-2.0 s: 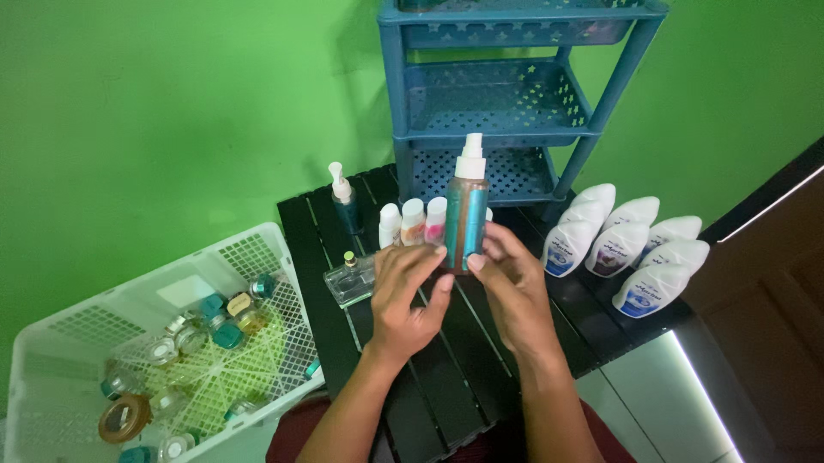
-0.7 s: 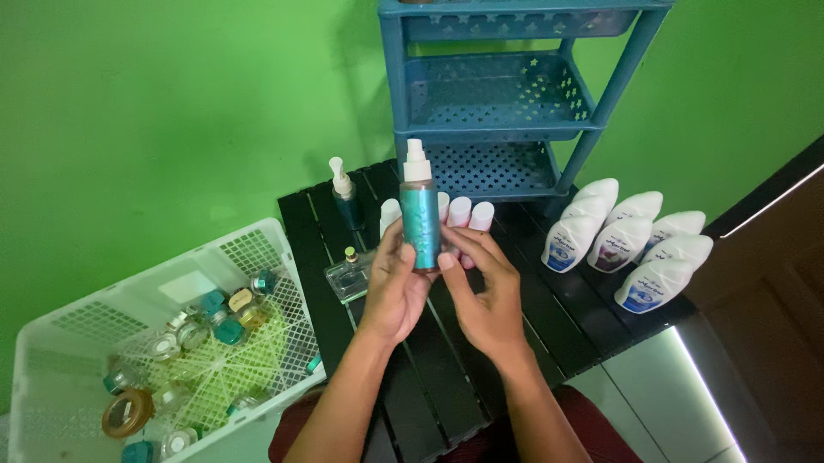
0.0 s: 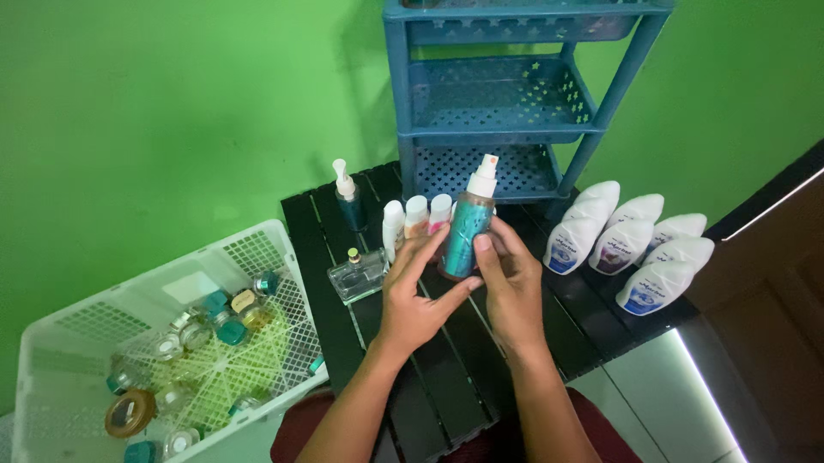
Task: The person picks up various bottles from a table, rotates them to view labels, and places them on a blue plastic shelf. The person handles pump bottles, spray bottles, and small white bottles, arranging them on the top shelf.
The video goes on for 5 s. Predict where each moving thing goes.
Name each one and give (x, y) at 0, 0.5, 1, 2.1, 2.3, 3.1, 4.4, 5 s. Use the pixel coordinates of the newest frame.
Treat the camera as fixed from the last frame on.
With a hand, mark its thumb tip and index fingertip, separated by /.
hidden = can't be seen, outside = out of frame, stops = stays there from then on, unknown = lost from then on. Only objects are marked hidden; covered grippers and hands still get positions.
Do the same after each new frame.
teal spray bottle with white nozzle: (470, 224) (477, 224) (485, 173) outside outside outside outside outside
teal bottle with white pump: (349, 199) (349, 199) (349, 199) (349, 199) (349, 199) hidden (339, 187) (329, 208)
left hand: (477, 284)/(445, 225) (467, 284)/(454, 228) (452, 238)/(448, 190) (432, 1)/outside (440, 16)/outside (444, 22)/outside (361, 178)/(355, 159) (331, 192)/(330, 165)
right hand: (481, 241)/(476, 215) (483, 241)/(483, 212) (475, 204)/(487, 170) outside (460, 0)/outside (457, 27)/(487, 8) (423, 225)/(432, 196) (426, 247)/(430, 224)

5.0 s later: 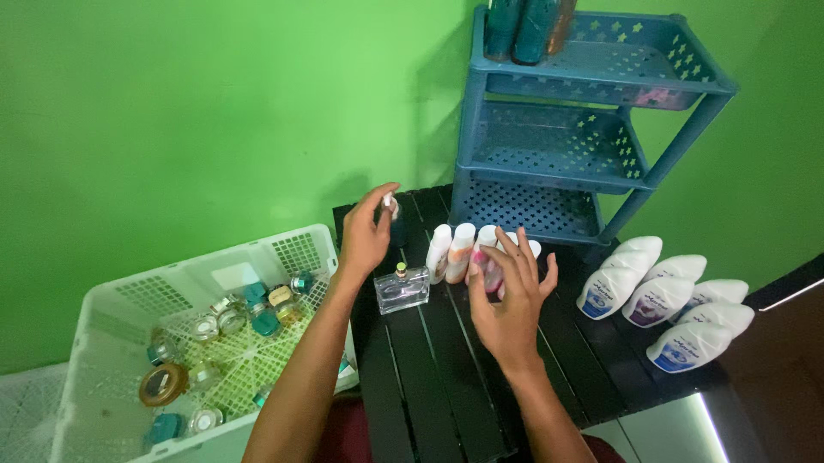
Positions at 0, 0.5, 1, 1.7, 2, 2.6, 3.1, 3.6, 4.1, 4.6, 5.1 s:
teal bottle with white pump: (394, 221) (471, 223) (535, 239) (538, 250) (553, 238) (549, 233) (558, 234) (587, 249) (588, 251) (583, 240) (576, 235)
left hand: (388, 206)/(393, 182) (441, 177)/(428, 130) (526, 246)/(494, 195) (500, 247)/(522, 230) (509, 254)/(523, 235) (525, 270)/(518, 228) (538, 282)/(523, 232) (563, 310)/(551, 254) (561, 310)/(562, 263) (541, 292)/(540, 246) (536, 288)/(533, 242)
right hand: (473, 270)/(480, 250) (493, 274)/(503, 239) (527, 273)/(517, 251) (508, 290)/(524, 252) (524, 282)/(535, 256) (544, 272)/(537, 247) (554, 270)/(550, 248) (581, 266)/(558, 252) (596, 263)/(564, 247) (578, 265)/(574, 235) (571, 266)/(566, 240)

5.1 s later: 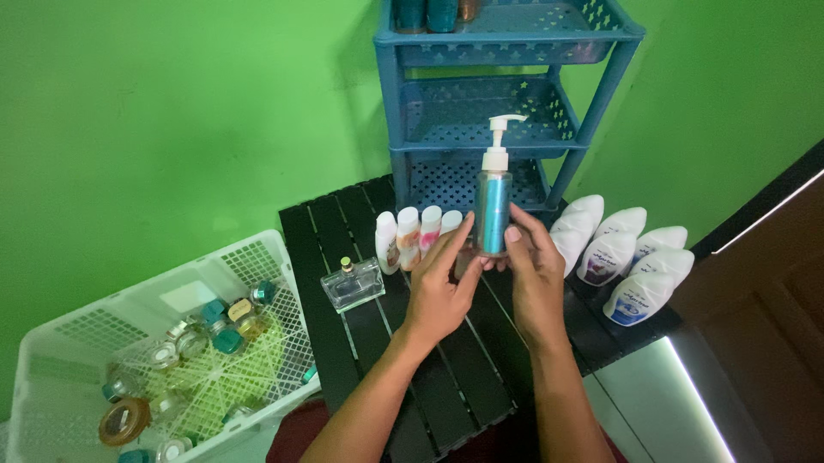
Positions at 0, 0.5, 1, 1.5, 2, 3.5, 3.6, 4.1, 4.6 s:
teal bottle with white pump: (493, 197) (497, 197) (500, 197) (497, 196) (493, 193) (472, 203) (460, 203) (466, 216) (441, 222)
left hand: (481, 259)/(469, 214) (480, 259)/(478, 220) (485, 261)/(487, 228) (482, 258)/(482, 227) (471, 253)/(468, 223) (465, 251)/(447, 204) (464, 251)/(444, 204) (441, 243)/(466, 216) (410, 232)/(466, 228)
right hand: (510, 231)/(505, 207) (508, 232)/(498, 207) (519, 230)/(498, 209) (515, 232)/(499, 210) (503, 240)/(503, 205) (465, 258)/(493, 201) (466, 260)/(480, 209) (479, 248)/(489, 207) (456, 261)/(470, 213)

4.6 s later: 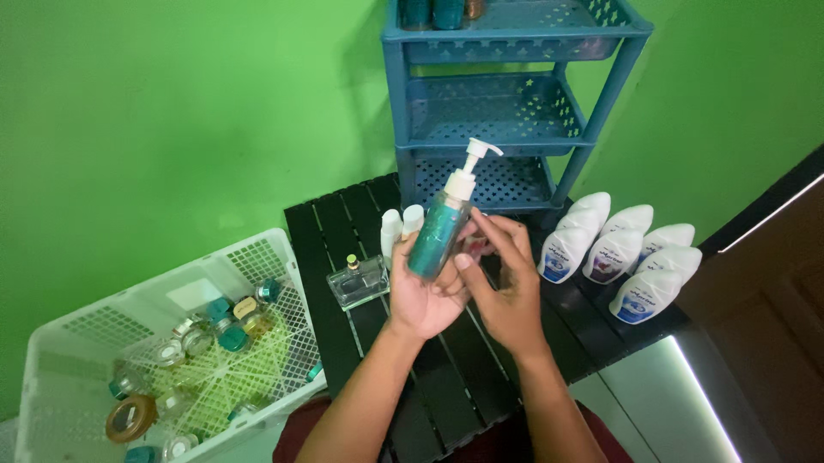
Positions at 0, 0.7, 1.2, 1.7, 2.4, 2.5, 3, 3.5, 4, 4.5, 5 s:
teal bottle with white pump: (445, 220) (476, 210) (491, 206) (511, 208) (501, 204) (505, 203) (503, 204) (499, 199) (494, 197) (493, 196) (493, 212)
left hand: (414, 231)/(470, 226) (447, 239)/(470, 222) (471, 251)/(469, 218) (496, 262)/(473, 217) (494, 268)/(494, 235) (493, 268)/(488, 234) (498, 268)/(486, 232) (484, 262)/(477, 228) (478, 259)/(469, 226) (476, 258)/(470, 229) (491, 267)/(470, 214)
right hand: (459, 259)/(474, 212) (483, 248)/(487, 212) (494, 241)/(499, 212) (503, 237)/(518, 206) (524, 229)/(499, 211) (528, 226)/(502, 211) (529, 222)/(512, 203) (517, 227)/(511, 199) (511, 231)/(508, 200) (504, 234)/(502, 201) (481, 247)/(507, 204)

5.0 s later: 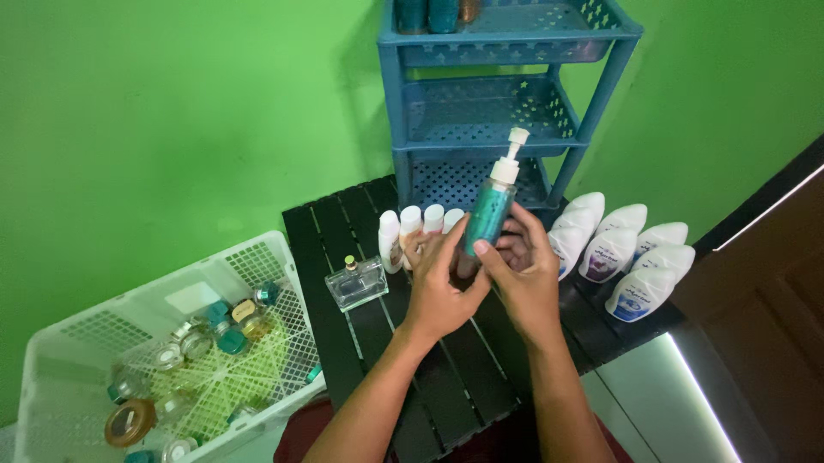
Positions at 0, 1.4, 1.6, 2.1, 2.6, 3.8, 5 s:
teal bottle with white pump: (491, 211) (547, 76) outside outside outside outside outside
left hand: (489, 266)/(467, 213) (467, 153)/(443, 101) (425, 49)/(411, 2) (417, 9)/outside (428, 41)/outside (435, 41)/outside (356, 255)/(350, 237)
right hand: (479, 246)/(504, 203) (521, 138)/(545, 95) (523, 14)/outside (484, 19)/outside (480, 22)/outside (499, 7)/outside (400, 278)/(404, 244)

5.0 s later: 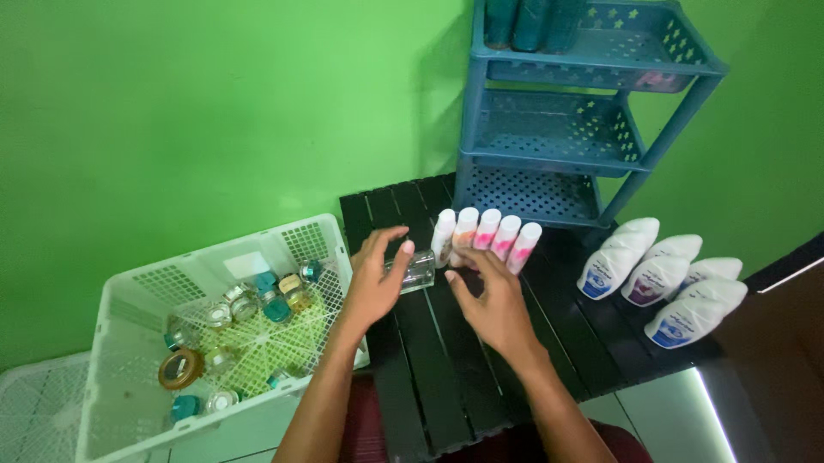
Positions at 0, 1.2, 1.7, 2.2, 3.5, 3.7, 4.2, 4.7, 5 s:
clear rectangular glass perfume bottle: (409, 270) (423, 253) (450, 257) (463, 258) (577, 31) outside outside (537, 14) (537, 18)
left hand: (408, 248)/(404, 230) (419, 243)/(418, 236) (415, 225)/(445, 219) (438, 246)/(448, 235) (524, 41)/(525, 2) outside outside (510, 4)/outside (513, 37)/outside
right hand: (449, 274)/(456, 244) (454, 265)/(442, 280) (485, 262)/(461, 280) (506, 259)/(467, 269) (588, 69)/(610, 33) (587, 21)/outside (559, 25)/(579, 6) (550, 45)/(569, 39) (549, 54)/(568, 49)

